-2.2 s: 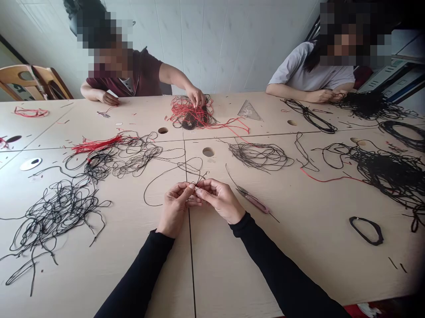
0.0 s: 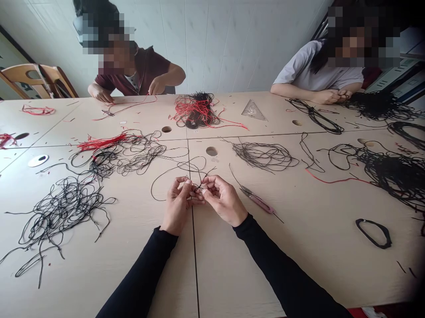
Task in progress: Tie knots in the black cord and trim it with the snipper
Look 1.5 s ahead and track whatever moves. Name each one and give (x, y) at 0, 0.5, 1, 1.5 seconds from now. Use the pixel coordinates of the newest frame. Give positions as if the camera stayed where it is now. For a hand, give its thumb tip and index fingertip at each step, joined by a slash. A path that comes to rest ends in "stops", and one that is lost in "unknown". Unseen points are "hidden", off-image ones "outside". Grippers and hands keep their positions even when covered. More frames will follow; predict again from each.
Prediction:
left hand: (194, 180)/(190, 183) (179, 175)/(177, 178) (185, 176)/(184, 180) (202, 185)/(200, 189)

